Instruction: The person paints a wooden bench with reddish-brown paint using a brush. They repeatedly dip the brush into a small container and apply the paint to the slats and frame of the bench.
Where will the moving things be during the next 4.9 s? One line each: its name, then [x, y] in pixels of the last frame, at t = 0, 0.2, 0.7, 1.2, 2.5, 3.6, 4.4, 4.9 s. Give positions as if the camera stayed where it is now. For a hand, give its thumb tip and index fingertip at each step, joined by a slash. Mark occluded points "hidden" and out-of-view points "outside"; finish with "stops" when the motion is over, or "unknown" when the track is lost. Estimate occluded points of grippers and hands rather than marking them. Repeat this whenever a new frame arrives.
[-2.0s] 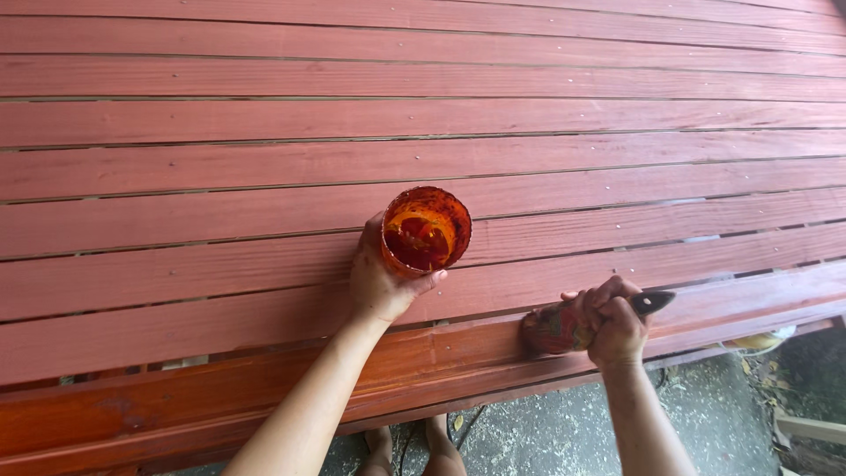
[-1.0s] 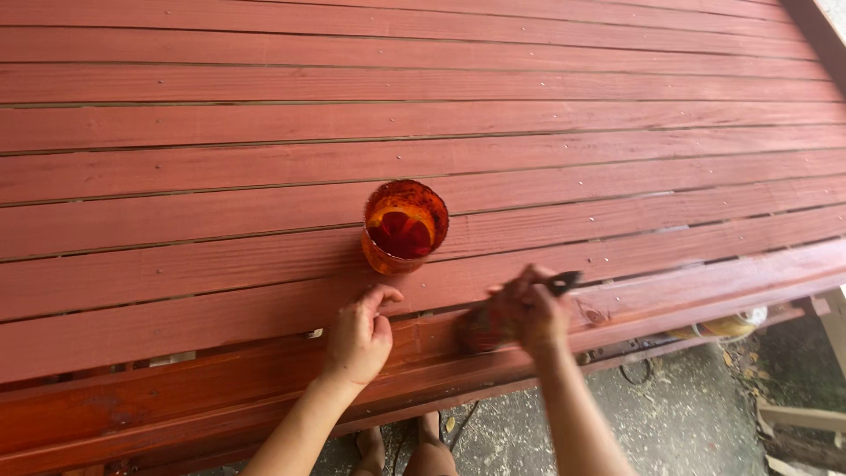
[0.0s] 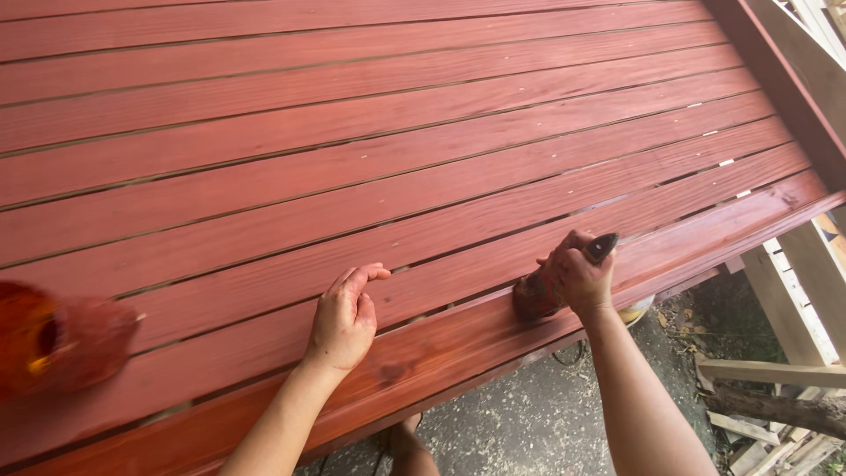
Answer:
cloth-wrapped paintbrush with yellow and black handle: [562, 279] [607, 262] [589, 284] [443, 330] [686, 229] [599, 248] [606, 219] [568, 209]
left hand: [361, 301]/[382, 275] [395, 279]/[418, 256] [406, 271]/[429, 253] [362, 240]/[384, 222] [520, 207]/[538, 187] [481, 203]/[487, 179] [497, 246]/[496, 224] [493, 260]/[485, 237]
right hand: [562, 250]/[564, 262] [612, 231]/[609, 241] [581, 278]/[577, 280] [440, 347]/[432, 347] [684, 213]/[683, 218] [584, 221]/[586, 241] [592, 187]/[601, 212] [553, 191]/[551, 210]

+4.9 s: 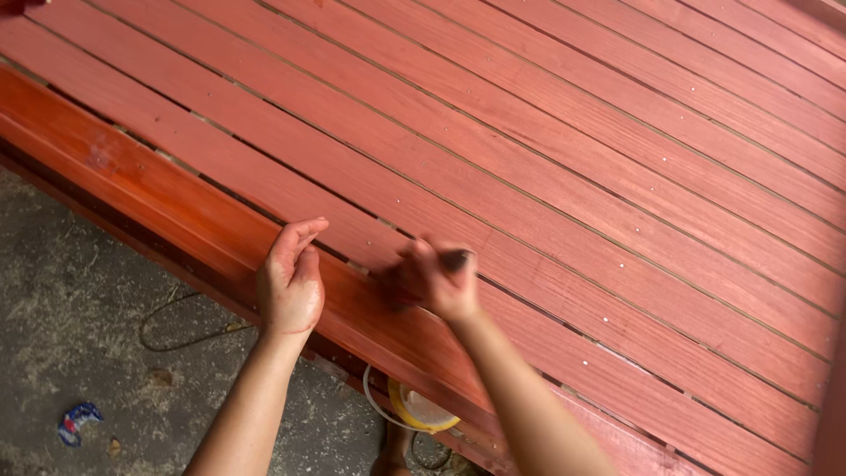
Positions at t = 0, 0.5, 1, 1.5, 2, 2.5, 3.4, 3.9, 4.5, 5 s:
cloth-wrapped paintbrush with yellow and black handle: [416, 275] [482, 333] [605, 410] [665, 428] [475, 303] [545, 428] outside [701, 474] outside outside
left hand: [312, 248]/[324, 224] [364, 325]/[371, 298] [446, 346]/[441, 317] [485, 354]/[481, 326] [425, 371]/[409, 334] [431, 360]/[412, 320] [516, 357]/[505, 322] [579, 364]/[566, 325] [601, 356]/[590, 318] [616, 360]/[600, 321]
right hand: [412, 240]/[402, 260] [469, 295]/[479, 318] [601, 388]/[619, 413] [656, 394]/[668, 421] [446, 278]/[459, 297] [516, 439]/[534, 434] outside outside outside outside

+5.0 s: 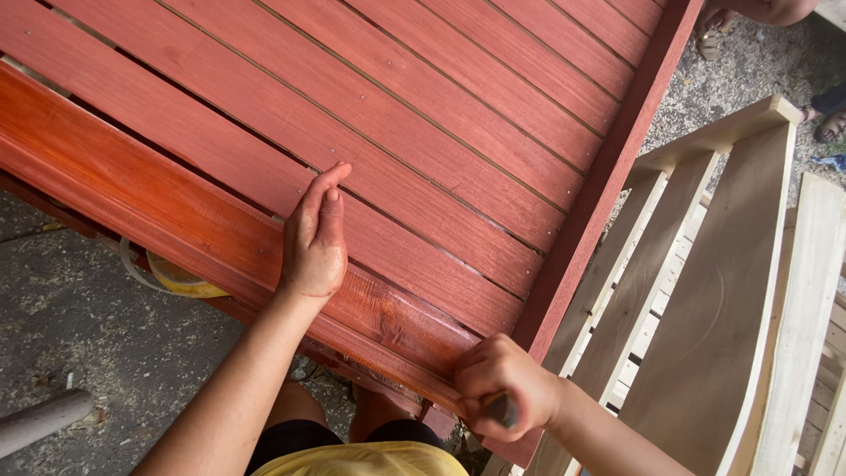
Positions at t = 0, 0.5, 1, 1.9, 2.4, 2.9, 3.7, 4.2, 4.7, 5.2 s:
cloth-wrapped paintbrush with yellow and black handle: [489, 399] [498, 350] [378, 278] [423, 331] [450, 333] [358, 274] [266, 213] [226, 194] [278, 235] [87, 121]
left hand: [331, 189]/[347, 165] [321, 187]/[339, 163] [295, 206]/[317, 185] [278, 192]/[298, 174] [283, 177]/[301, 159] [239, 178]/[263, 161] [110, 170]/[143, 150] [43, 79]/[93, 70] [105, 129]/[151, 121] outside
right hand: [464, 405]/[491, 410] [492, 319]/[504, 343] [389, 232]/[387, 254] [386, 289]/[407, 305] [463, 288]/[476, 314] [367, 230]/[375, 251] [282, 162]/[293, 188] [248, 150]/[269, 181] [290, 202]/[307, 231] [96, 79]/[118, 115]

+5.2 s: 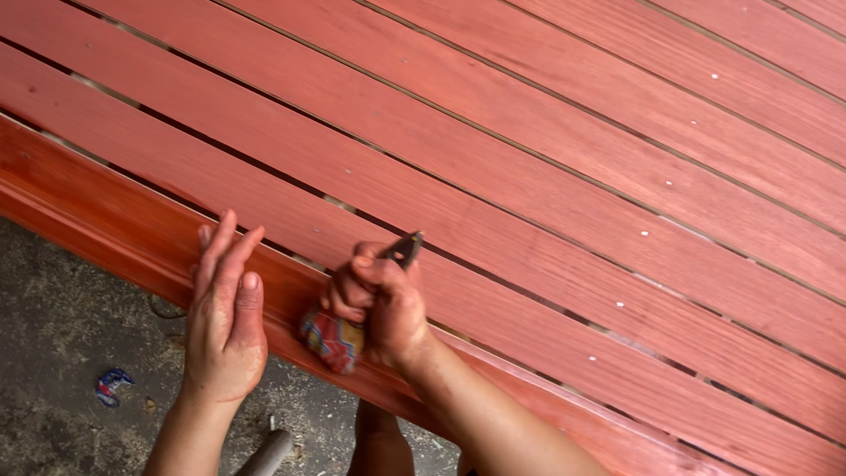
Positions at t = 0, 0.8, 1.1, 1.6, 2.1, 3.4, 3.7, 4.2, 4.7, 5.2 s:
cloth-wrapped paintbrush with yellow and black handle: [361, 303] [332, 296] [436, 338] [291, 265] [50, 140] outside outside outside outside outside
left hand: [250, 275]/[259, 230] [225, 222]/[248, 181] [177, 207]/[203, 168] [33, 158]/[73, 127] outside outside outside outside outside outside
right hand: [363, 258]/[380, 284] [365, 250]/[377, 281] [482, 290]/[490, 320] [285, 218]/[316, 243] [35, 86]/[64, 111] outside outside outside outside outside

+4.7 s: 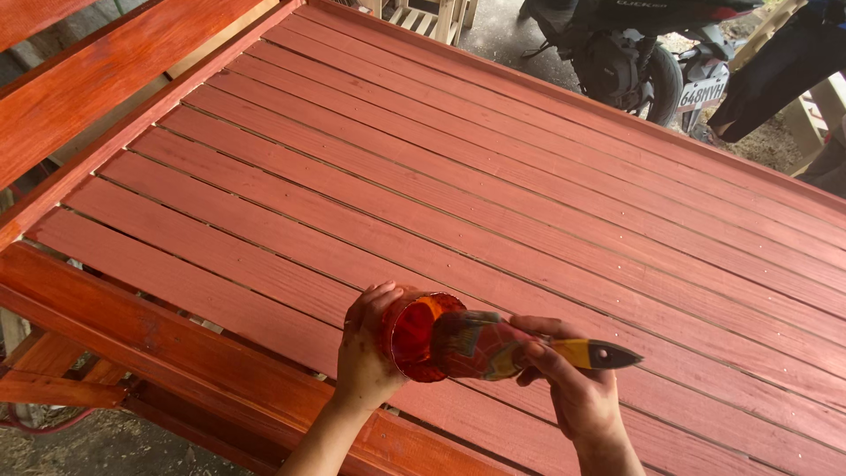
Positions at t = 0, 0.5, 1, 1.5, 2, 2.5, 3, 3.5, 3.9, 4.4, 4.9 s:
paint-stained plastic cup: [420, 335] [424, 331] [431, 329] [394, 326] [350, 338] [339, 328] [272, 311] [202, 291] [148, 271] [40, 230] outside
cloth-wrapped paintbrush with yellow and black handle: [529, 350] [497, 346] [530, 356] [502, 424] [438, 444] [411, 440] [421, 439] [262, 369] [267, 370] [142, 310] [65, 283]
left hand: [441, 357]/[401, 293] [443, 340]/[406, 295] [443, 342]/[401, 294] [411, 357]/[372, 307] [380, 370]/[334, 316] [367, 360]/[323, 316] [309, 343]/[265, 295] [242, 327]/[214, 288] [191, 305]/[164, 269] [91, 268]/[56, 227] [42, 236]/outside
right hand: [536, 347]/[519, 325] [472, 338]/[470, 310] [522, 348]/[515, 329] [516, 415]/[497, 403] [443, 442]/[428, 434] [414, 441]/[402, 432] [424, 433]/[410, 426] [265, 363]/[261, 354] [266, 363]/[264, 359] [136, 298]/[133, 297] [64, 268]/[67, 268]

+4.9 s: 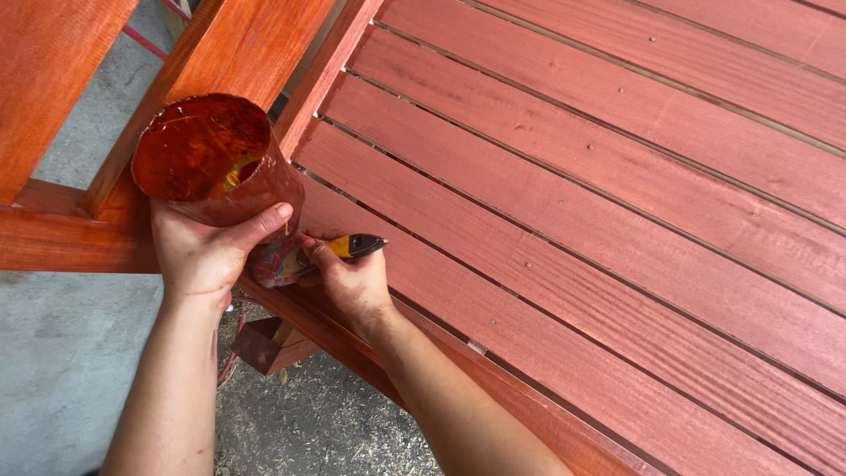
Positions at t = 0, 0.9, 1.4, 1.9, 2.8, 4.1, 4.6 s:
paint-stained plastic cup: [218, 169] [216, 157] [333, 199] [633, 343] outside outside outside
cloth-wrapped paintbrush with yellow and black handle: [312, 255] [322, 252] [440, 331] outside outside outside outside
left hand: [289, 213]/[230, 146] [290, 209]/[225, 135] [389, 253]/[345, 184] [669, 423]/[642, 339] outside outside outside
right hand: [308, 237]/[309, 235] [316, 233]/[316, 233] [435, 314]/[423, 315] outside outside outside outside

